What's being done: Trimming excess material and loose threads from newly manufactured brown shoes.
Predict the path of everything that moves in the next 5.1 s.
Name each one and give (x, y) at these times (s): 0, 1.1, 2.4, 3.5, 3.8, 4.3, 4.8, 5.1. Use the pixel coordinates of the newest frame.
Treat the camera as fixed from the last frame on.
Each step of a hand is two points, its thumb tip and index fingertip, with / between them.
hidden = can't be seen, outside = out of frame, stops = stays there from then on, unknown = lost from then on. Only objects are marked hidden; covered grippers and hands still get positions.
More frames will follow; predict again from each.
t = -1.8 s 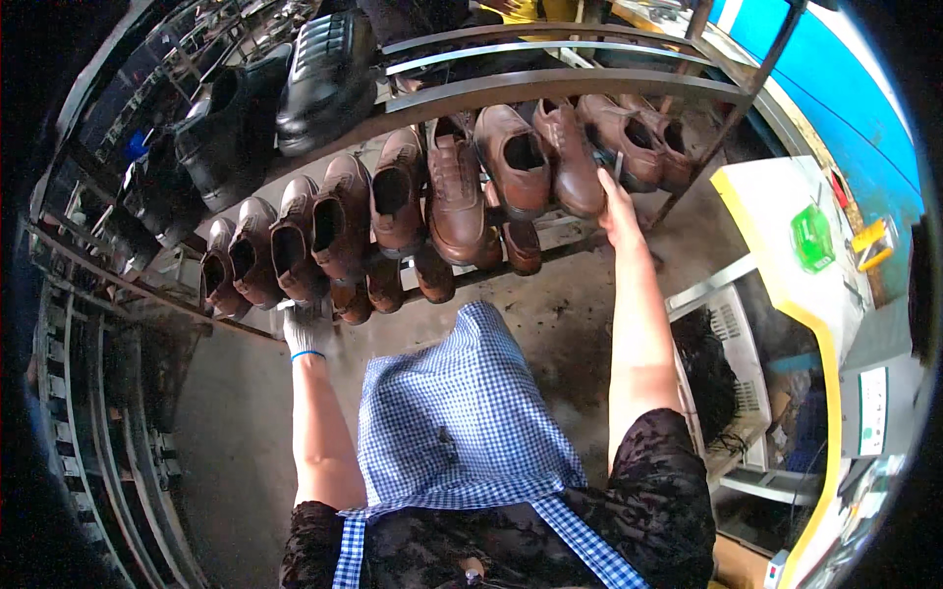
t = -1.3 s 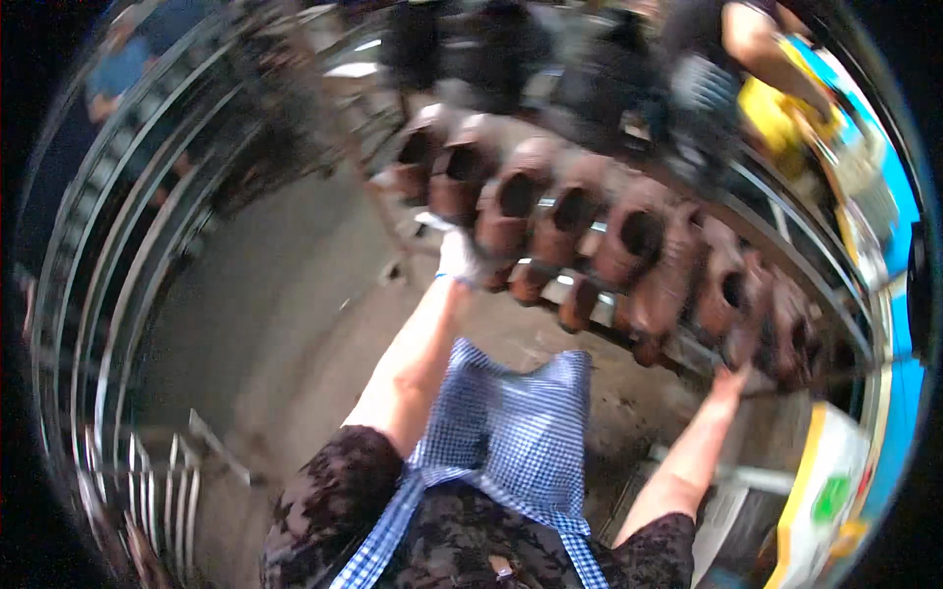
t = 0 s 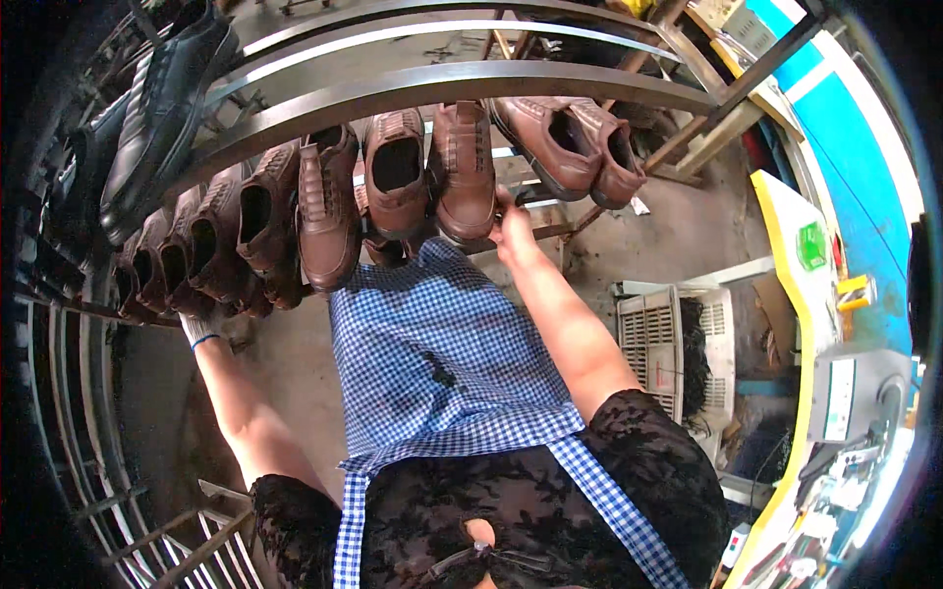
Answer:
dark brown leather shoe: (545, 144) (353, 146) (449, 278) (422, 244) (442, 277) (481, 294) (332, 278) (304, 220)
dark brown leather shoe: (607, 150) (607, 150) (607, 150) (607, 150) (607, 150) (607, 150) (607, 150) (388, 166)
metal shoe rack: (376, 184) (216, 267) stops
left hand: (194, 275)/(197, 261) (405, 167)/(388, 161) (385, 257)/(340, 228) (389, 292)/(361, 274) (366, 269)/(346, 253) (399, 276)/(380, 259) (312, 363)/(318, 332) (314, 263)/(317, 254)
right hand: (500, 190)/(493, 204) (399, 240)/(388, 254) (518, 294)/(480, 301) (476, 304)/(467, 338) (529, 298)/(493, 328) (546, 286)/(525, 304) (421, 232)/(413, 186) (418, 201)/(429, 182)

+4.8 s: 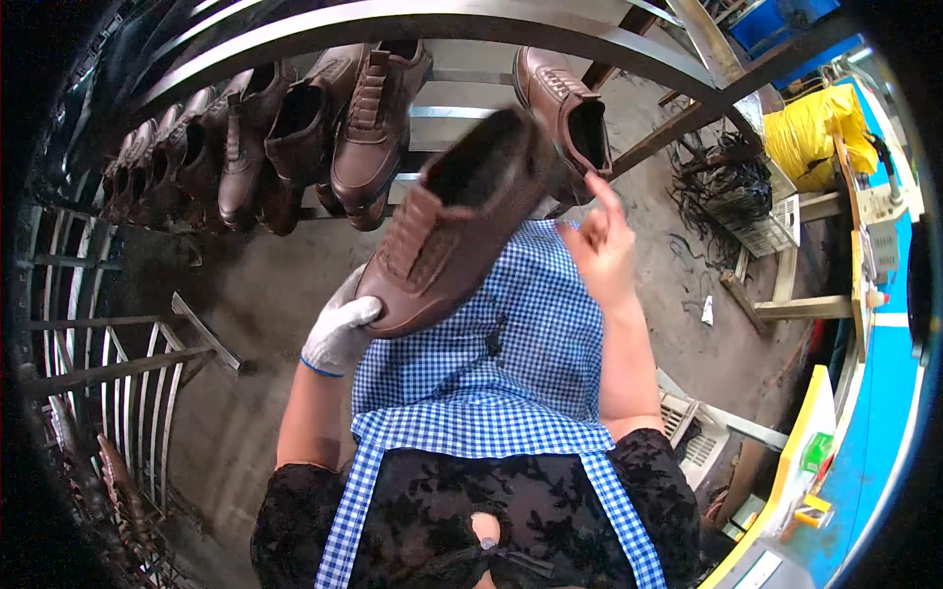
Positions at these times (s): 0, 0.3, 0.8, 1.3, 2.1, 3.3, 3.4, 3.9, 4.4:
dark brown leather shoe: (454, 224) (455, 137) (448, 123) stops
dark brown leather shoe: (567, 118) (555, 128) (540, 249) (525, 280) (521, 261) (551, 109) (535, 109) (522, 112) (522, 112)
tan brown leather shoe: (365, 215) (365, 215) (365, 215) (365, 215) (365, 215) (350, 190) (352, 191) (343, 288) (322, 306)
small yellow-handled knife: hidden (597, 203) (575, 384) (594, 415) (649, 302) (588, 172) (579, 188) (425, 276) hidden
left hand: (381, 300)/(397, 255) (440, 190)/(442, 175) (482, 212)/(496, 203) (482, 259)/(471, 211) (389, 239)/(399, 222) (373, 219)/(356, 196) (372, 222)/(363, 206) (319, 254)/(331, 247) (421, 368)/(411, 357)
right hand: (563, 231)/(586, 183) (579, 197)/(600, 188) (560, 373)/(573, 370) (569, 403)/(589, 387) (616, 311)/(614, 276) (553, 170)/(589, 154) (555, 188)/(582, 170) (417, 292)/(417, 243) (438, 292)/(420, 304)

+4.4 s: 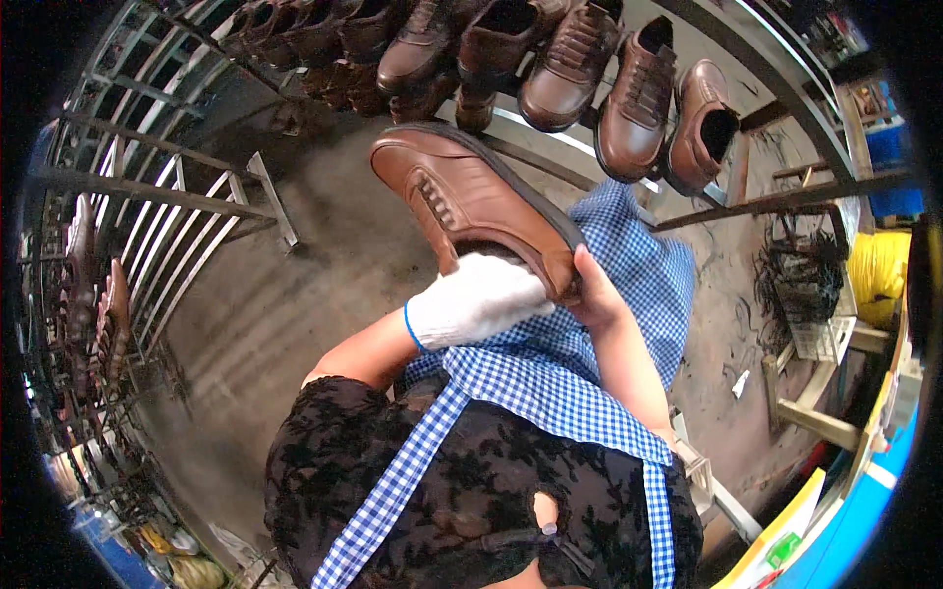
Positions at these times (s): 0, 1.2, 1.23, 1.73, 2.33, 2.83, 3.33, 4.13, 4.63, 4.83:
tan brown leather shoe: (474, 206) (509, 219) (506, 215) (526, 157) (525, 141) stops
tan brown leather shoe: (473, 109) (473, 109) (473, 109) (473, 109) (484, 133) (474, 221) (498, 234) (477, 215) (508, 199) (505, 235)
small yellow-handled knife: hidden (571, 319) (571, 320) (542, 268) (562, 256) (542, 228) (553, 217) (573, 197) hidden hidden
left hand: (537, 309)/(533, 295) (456, 178)/(458, 162) (461, 187)/(469, 175) (496, 158)/(504, 145) (475, 145)/(469, 133) (457, 213)/(459, 203) (484, 225)/(502, 209) (504, 258)/(507, 224) (422, 228)/(389, 176) (440, 196)/(402, 145)
right hand: (574, 247)/(542, 253) (594, 277)/(548, 282) (585, 272)/(544, 279) (533, 280)/(519, 265) (543, 277)/(521, 275) (536, 242)/(517, 228) (542, 239)/(549, 205) (567, 224)/(549, 204) (602, 274)/(557, 252) (600, 283)/(566, 252)

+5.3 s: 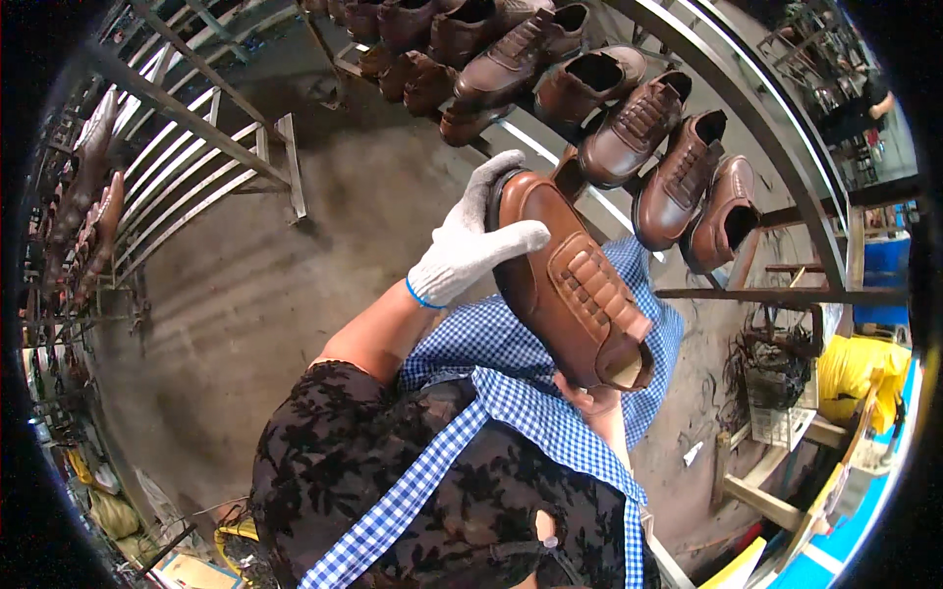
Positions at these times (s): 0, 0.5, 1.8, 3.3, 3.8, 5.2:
tan brown leather shoe: (572, 283) (468, 208) (533, 150) stops
tan brown leather shoe: (469, 122) (469, 122) (464, 190) (531, 240) (518, 229) (527, 251)
small yellow-handled knife: hidden (597, 294) (549, 254) (584, 266) (619, 270) (642, 243)
left hand: (549, 234)/(513, 159) (404, 202)/(407, 188) (440, 168)/(454, 169) (551, 242)/(561, 242) (535, 223)/(546, 214) (544, 251)/(555, 240)
right hand: (606, 357)/(573, 342) (603, 303)/(574, 296) (529, 263)/(531, 240) (601, 269)/(607, 242) (579, 289)/(592, 268) (630, 243)/(645, 237)

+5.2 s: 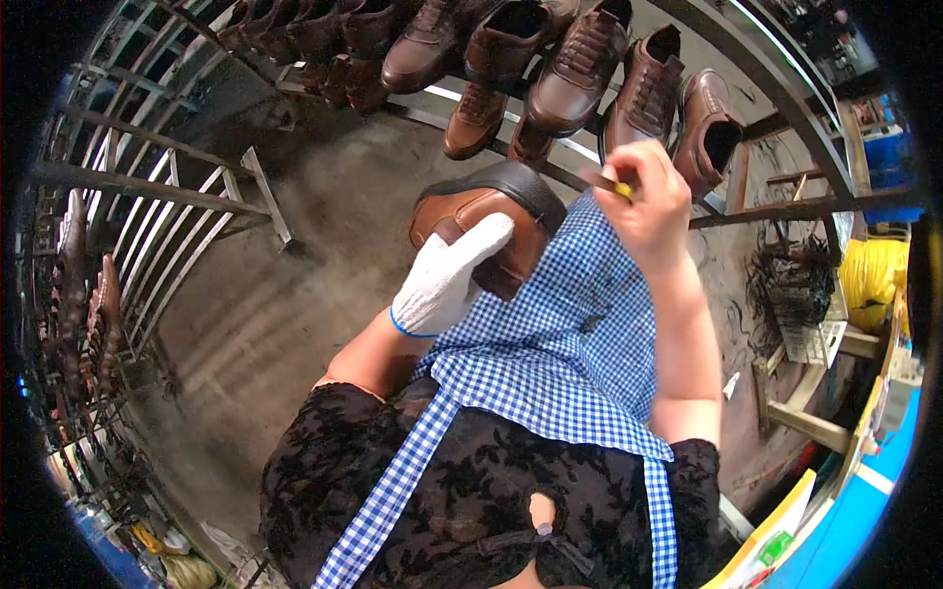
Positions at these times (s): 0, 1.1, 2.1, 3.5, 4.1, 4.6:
tan brown leather shoe: (486, 224) (485, 232) (436, 206) (436, 203) (469, 212) (459, 203)
small yellow-handled knife: (609, 184) (553, 234) hidden hidden (580, 212) (542, 194)
left hand: (499, 221)/(513, 204) (504, 218)/(519, 212) (451, 197)/(470, 179) (476, 204)/(471, 185) (493, 216)/(497, 191) (528, 312)/(528, 269)
right hand: (596, 187)/(609, 177) (545, 217)/(552, 202) (542, 256)/(530, 217) (524, 258)/(514, 213) (548, 212)/(553, 179) (539, 255)/(530, 208)

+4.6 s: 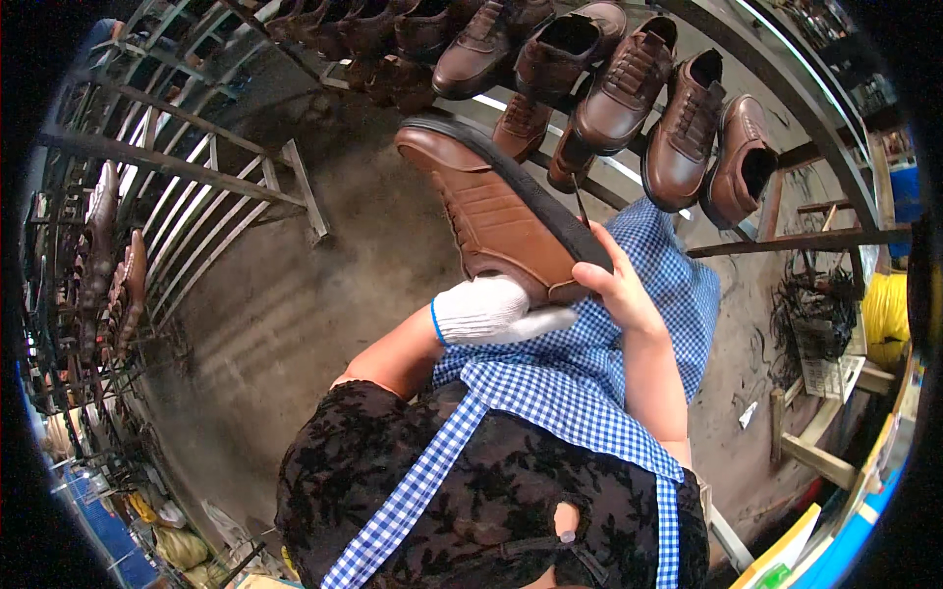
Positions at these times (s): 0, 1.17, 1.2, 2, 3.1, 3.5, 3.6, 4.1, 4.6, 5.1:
tan brown leather shoe: (504, 214) (481, 219) (478, 212) (434, 187) (475, 121) stops
tan brown leather shoe: (414, 88) (414, 88) (414, 88) (414, 88) (425, 107) (448, 224) (471, 248) (416, 341) (412, 391) (434, 396)
small yellow-handled knife: (582, 211) (590, 274) (590, 275) (568, 210) (572, 206) (524, 206) (524, 207) (496, 313) (506, 267) (489, 360)
left hand: (561, 325)/(564, 283) (404, 148)/(414, 139) (402, 152)/(411, 145) (387, 225)/(391, 220) (425, 129)/(418, 128) (405, 207)/(414, 205) (424, 229)/(434, 222) (445, 297)/(449, 285) (392, 315)/(430, 290) (461, 319)/(473, 303)
right hand: (576, 270)/(570, 223) (565, 306)/(588, 243) (559, 306)/(589, 237) (550, 229)/(571, 196) (554, 218)/(544, 222) (507, 231)/(500, 200) (509, 235)/(503, 201) (508, 286)/(506, 276) (478, 298)/(477, 270) (538, 326)/(514, 315)

